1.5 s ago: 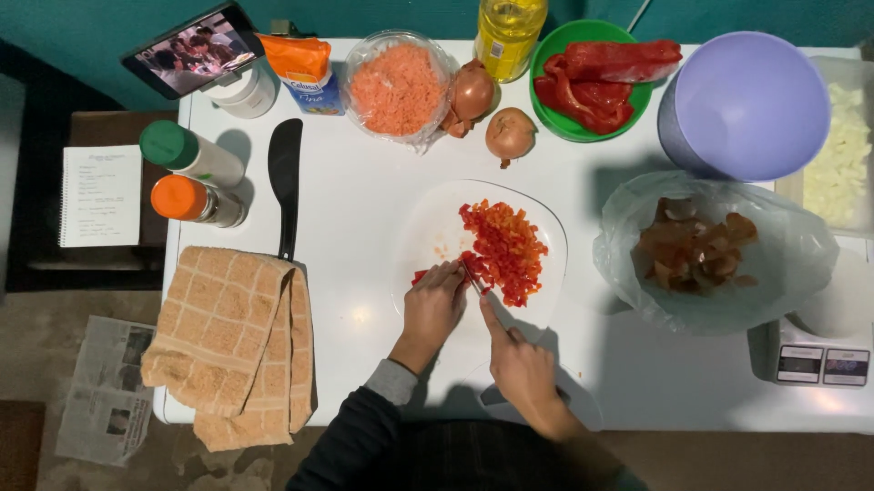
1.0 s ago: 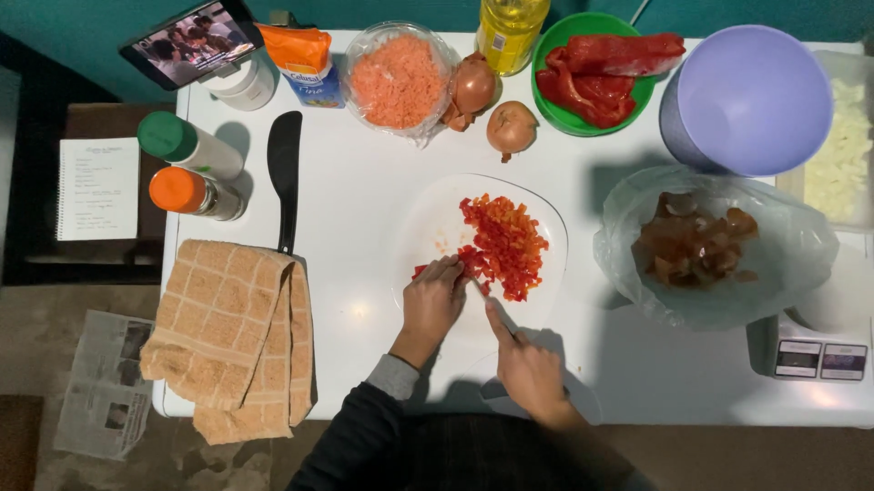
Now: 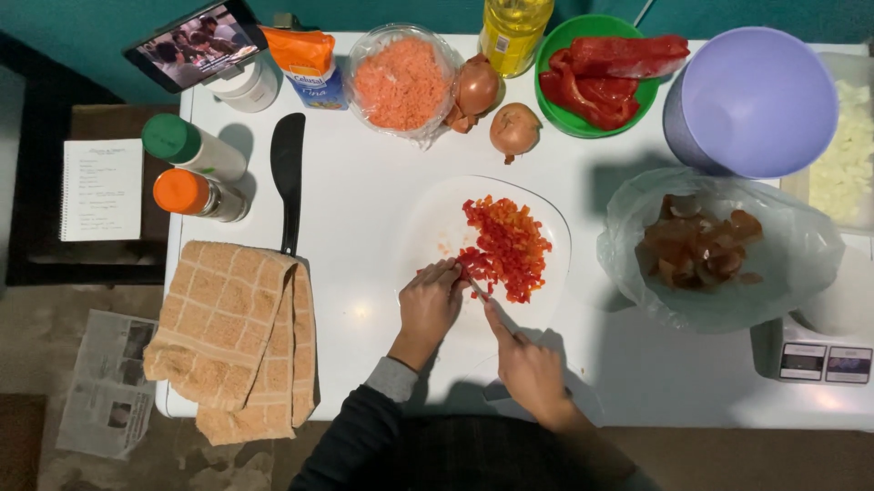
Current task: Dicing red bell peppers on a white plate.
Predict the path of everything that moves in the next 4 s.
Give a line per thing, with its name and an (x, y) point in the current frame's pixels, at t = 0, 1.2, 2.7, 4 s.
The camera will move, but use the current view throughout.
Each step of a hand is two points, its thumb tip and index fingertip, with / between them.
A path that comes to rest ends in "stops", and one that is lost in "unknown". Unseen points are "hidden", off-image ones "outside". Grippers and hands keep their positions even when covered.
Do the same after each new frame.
small black-handled knife: (489, 301) (491, 307) (474, 284) (525, 309)
right hand: (510, 347)/(492, 303) (510, 349)/(488, 306) (497, 318)/(473, 278) (543, 343)/(524, 310)

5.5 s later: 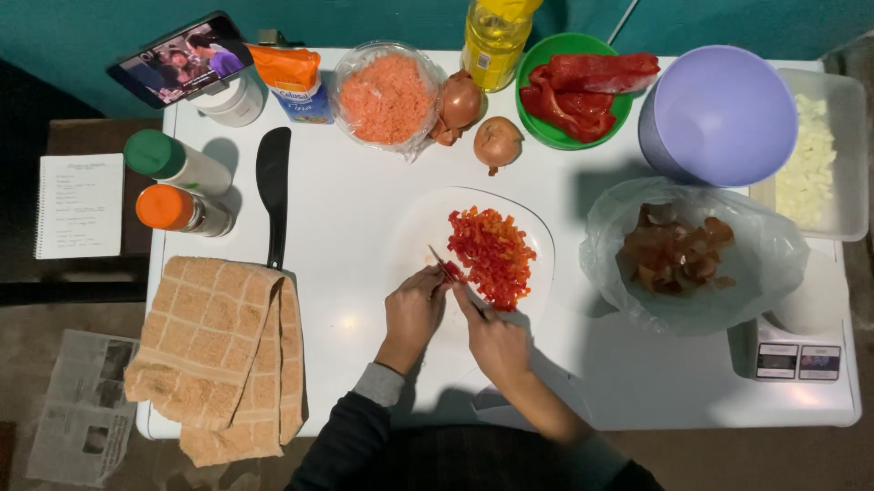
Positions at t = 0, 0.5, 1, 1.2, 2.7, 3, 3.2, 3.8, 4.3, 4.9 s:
small black-handled knife: (462, 284) (476, 286) (480, 314) (479, 307) (493, 331) (465, 303) (451, 287) (476, 317) (453, 294) (476, 310)
bunch of red pepper strips: (449, 274) (448, 279) (447, 277) (447, 276) (447, 280) (444, 278) (443, 277) (439, 278) (437, 279) (432, 281)
right hand: (480, 320)/(459, 283) (498, 313)/(479, 281) (483, 335)/(497, 334) (485, 327)/(493, 321) (500, 354)/(514, 339) (477, 328)/(486, 313) (467, 307)/(470, 301) (480, 334)/(496, 311) (471, 317)/(473, 309) (496, 334)/(495, 323)

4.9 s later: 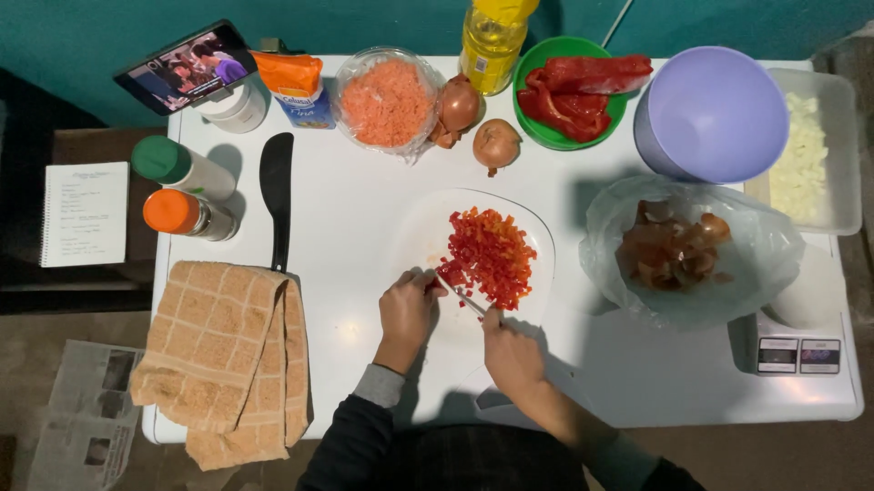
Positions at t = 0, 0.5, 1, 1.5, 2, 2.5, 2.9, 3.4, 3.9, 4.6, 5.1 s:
small black-handled knife: (478, 310) (465, 308) (471, 318) (472, 321) (474, 326) (465, 304) (477, 333) (527, 275) (526, 274) (544, 317) (553, 296)
left hand: (446, 285)/(434, 277) (435, 287)/(429, 283) (432, 286)/(429, 283) (431, 295)/(428, 290) (426, 288)/(421, 286) (407, 268)/(414, 255) (405, 284)/(413, 275) (402, 301)/(404, 289) (411, 311)/(411, 299) (408, 331)/(401, 298) (414, 334)/(405, 304)
right hand: (498, 333)/(497, 323) (470, 331)/(486, 318) (489, 339)/(489, 325) (477, 340)/(488, 337) (483, 347)/(493, 328) (472, 330)/(487, 309) (485, 355)/(496, 340) (527, 291)/(547, 288) (526, 292)/(545, 290) (541, 334)/(555, 330) (555, 313)/(559, 304)

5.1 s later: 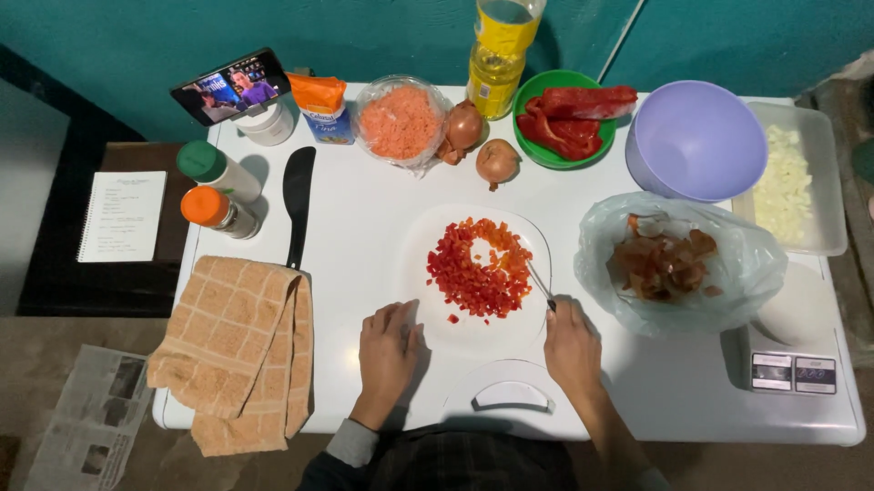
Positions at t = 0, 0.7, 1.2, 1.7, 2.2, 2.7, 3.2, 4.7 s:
small black-handled knife: (548, 297) (522, 297) (473, 278) (469, 284) (471, 286) (467, 292) (467, 284) (475, 277)
left hand: (418, 330)/(411, 301) (458, 279)/(458, 273) (460, 299)/(464, 290) (463, 302)/(458, 299) (460, 301)/(460, 301) (459, 304)/(469, 302) (462, 306)/(467, 301) (447, 285)/(444, 281)
right hand: (550, 313)/(554, 305) (529, 325)/(517, 313) (464, 295)/(471, 287) (468, 295)/(463, 300) (463, 308)/(476, 302) (465, 304)/(468, 308) (462, 305)/(476, 302) (470, 292)/(489, 298)

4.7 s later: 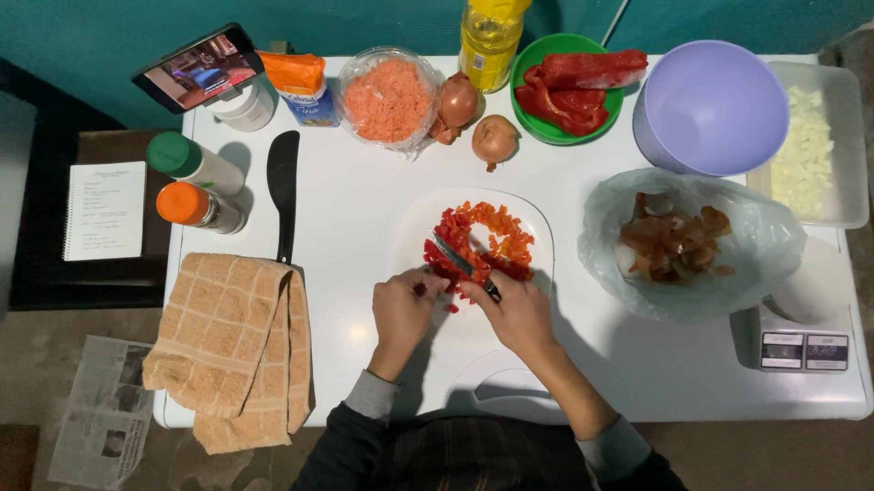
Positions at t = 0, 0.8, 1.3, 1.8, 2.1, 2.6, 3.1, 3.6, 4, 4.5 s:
small black-handled knife: (470, 270) (479, 282) (476, 265) (463, 277) (470, 270) (490, 264) (508, 260) (498, 267) (488, 293) (488, 293)
orange checkered towel: (231, 349) (231, 349) (231, 349) (231, 349) (231, 349) (231, 349) (231, 349) (231, 349) (219, 353) (367, 359)
left hand: (440, 280)/(437, 275) (475, 282)/(473, 265) (456, 277)/(464, 277) (456, 288)/(464, 292) (446, 282)/(458, 279) (425, 288)/(435, 277) (419, 300)/(426, 279) (332, 289)/(317, 269) (244, 337)/(230, 321) (378, 384)/(362, 344)
right hand: (464, 287)/(485, 291) (475, 292)/(488, 285) (455, 294)/(487, 283) (459, 290)/(464, 295) (465, 291)/(483, 290) (506, 276)/(511, 281) (523, 284)/(519, 257) (509, 289)/(513, 267) (469, 307)/(475, 279) (372, 335)/(365, 327)

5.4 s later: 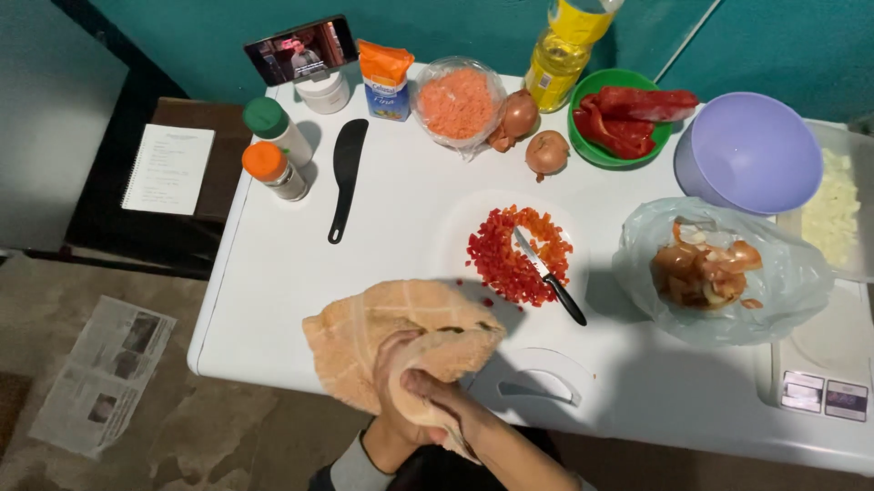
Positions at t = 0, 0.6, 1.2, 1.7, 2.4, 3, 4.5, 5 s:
orange checkered towel: (403, 348) (410, 397) (399, 365) (308, 362) (165, 338) (199, 272) (294, 281) (323, 283)
left hand: (442, 432)/(426, 339) (341, 377)/(379, 354) (387, 418)/(395, 390) (305, 386)/(285, 323) (35, 312)/(109, 312) unknown
right hand: (423, 369)/(412, 353) (401, 406)/(387, 369) (397, 348)/(394, 329) (314, 333)/(324, 321) (230, 313)/(223, 312) (179, 289)/(209, 285) (374, 321)/(377, 311) (355, 280)/(360, 271)

